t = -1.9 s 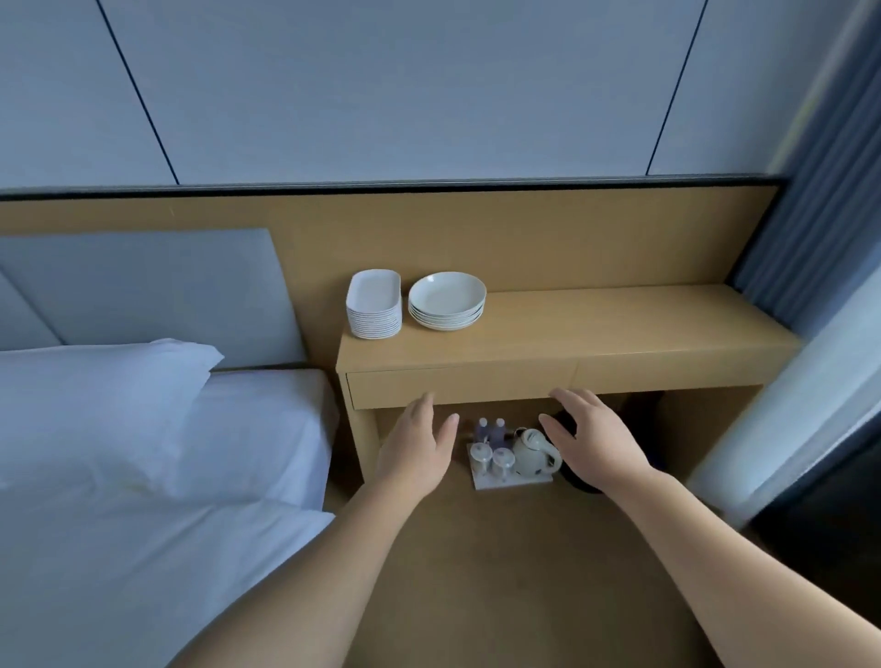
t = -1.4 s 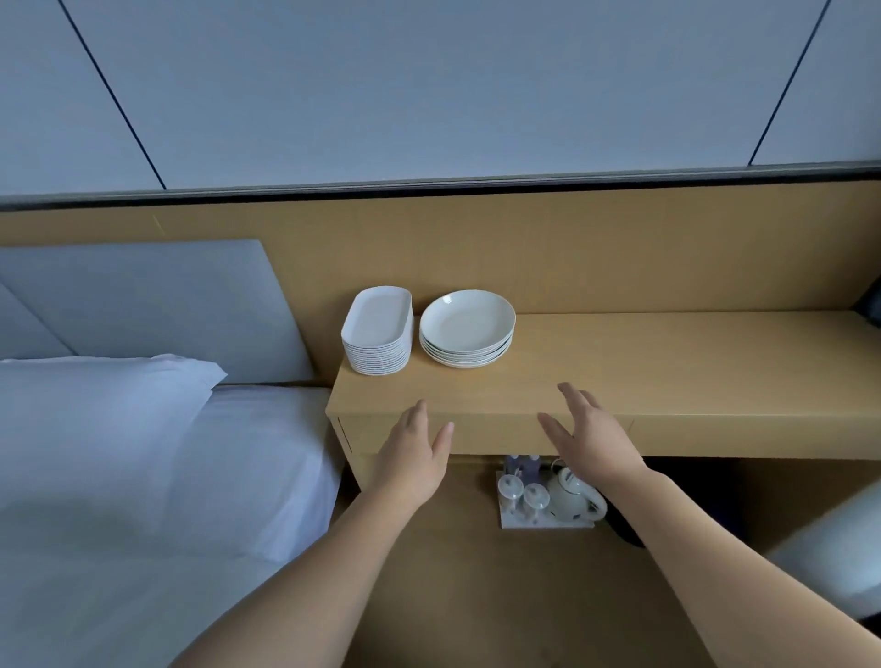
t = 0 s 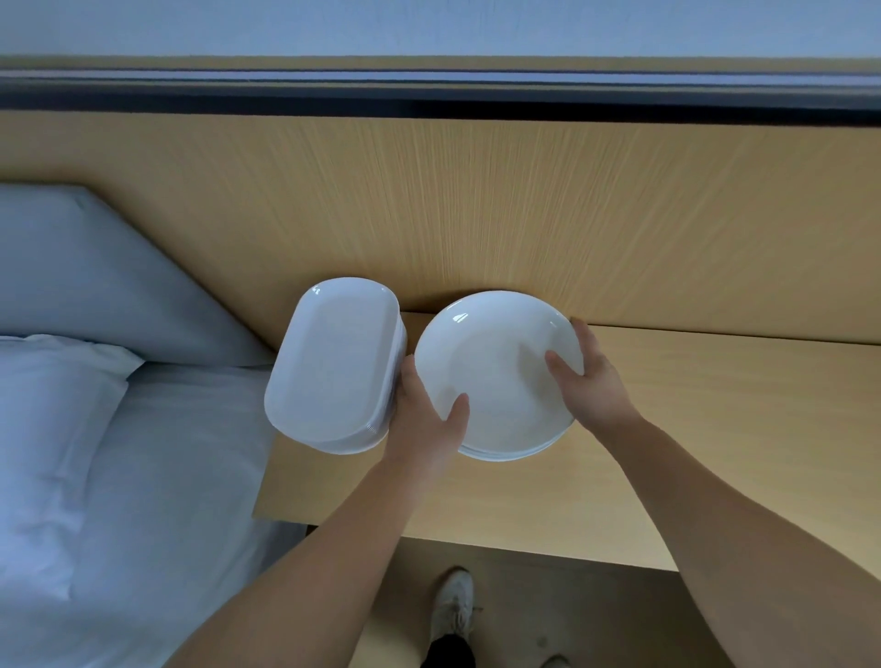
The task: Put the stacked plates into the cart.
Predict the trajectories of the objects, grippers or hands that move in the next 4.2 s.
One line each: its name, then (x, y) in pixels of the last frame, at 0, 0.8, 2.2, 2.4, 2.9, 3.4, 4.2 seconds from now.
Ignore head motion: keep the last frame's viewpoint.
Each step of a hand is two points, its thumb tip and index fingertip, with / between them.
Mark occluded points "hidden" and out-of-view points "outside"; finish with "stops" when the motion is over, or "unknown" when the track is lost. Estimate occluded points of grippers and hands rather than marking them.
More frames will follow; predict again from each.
stack of round white plates: (497, 372) (662, 433) hidden hidden hidden hidden hidden
left hand: (467, 396)/(415, 347) (615, 437)/(575, 349) unknown
right hand: (549, 354)/(569, 321) (709, 447)/(813, 411) unknown

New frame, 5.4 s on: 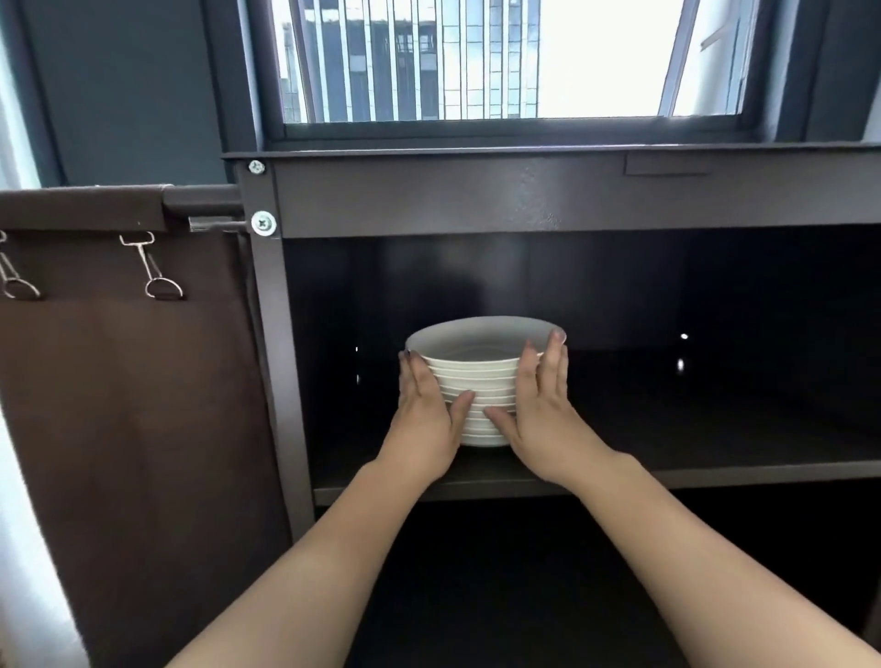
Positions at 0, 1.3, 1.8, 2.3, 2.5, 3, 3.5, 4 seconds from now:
stack of round white plates: (485, 354) (470, 241) (470, 241) hidden hidden hidden hidden hidden
left hand: (468, 389)/(409, 347) (367, 328)/(369, 312) unknown
right hand: (485, 404)/(528, 338) (446, 330)/(424, 311) outside unknown

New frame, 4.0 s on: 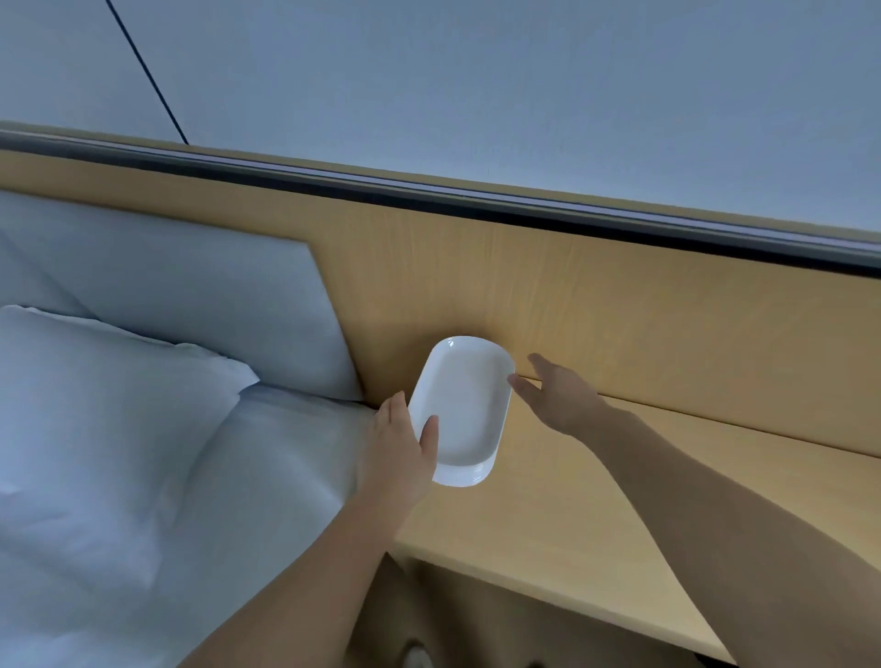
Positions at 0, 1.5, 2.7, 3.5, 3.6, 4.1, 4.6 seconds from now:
stack of oblong white plates: (461, 408) (481, 459) (697, 432) outside outside hidden hidden
left hand: (429, 413)/(396, 387) (408, 443)/(410, 453) (645, 388)/(632, 385) (819, 589)/(803, 563) outside unknown
right hand: (513, 374)/(532, 364) (551, 421)/(527, 434) (762, 462)/(816, 470) outside outside unknown

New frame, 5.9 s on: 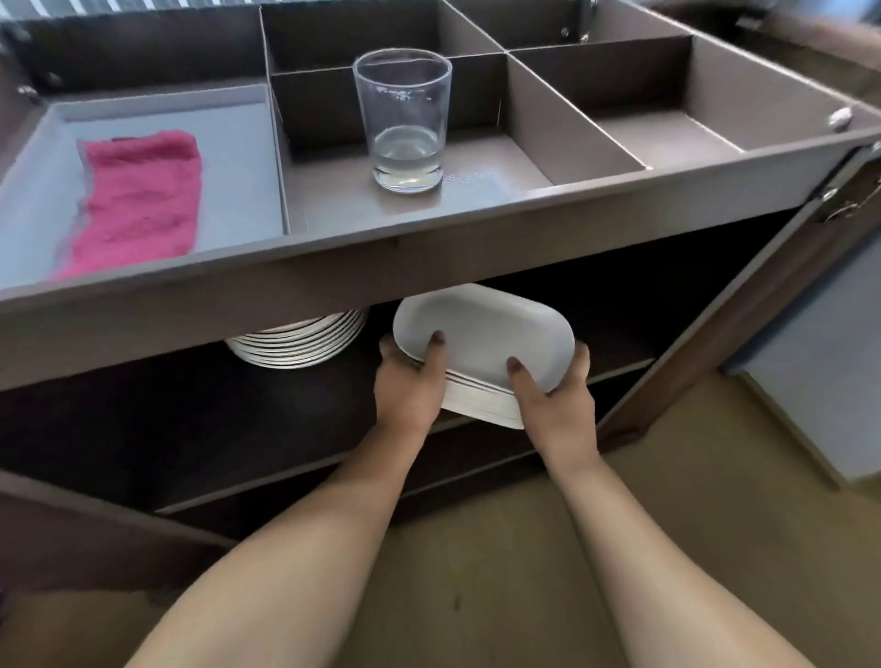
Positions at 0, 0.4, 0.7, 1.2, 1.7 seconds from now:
stack of oblong white plates: (483, 350) (488, 349) (526, 324) (520, 304) (506, 276)
left hand: (438, 333)/(404, 329) (473, 348)/(408, 344) (500, 313)/(446, 302) (496, 318)/(463, 304) (485, 301)/(472, 280)
right hand: (514, 357)/(561, 338) (515, 386)/(572, 337) (548, 375)/(605, 320) (554, 367)/(583, 313) (519, 361)/(523, 310)

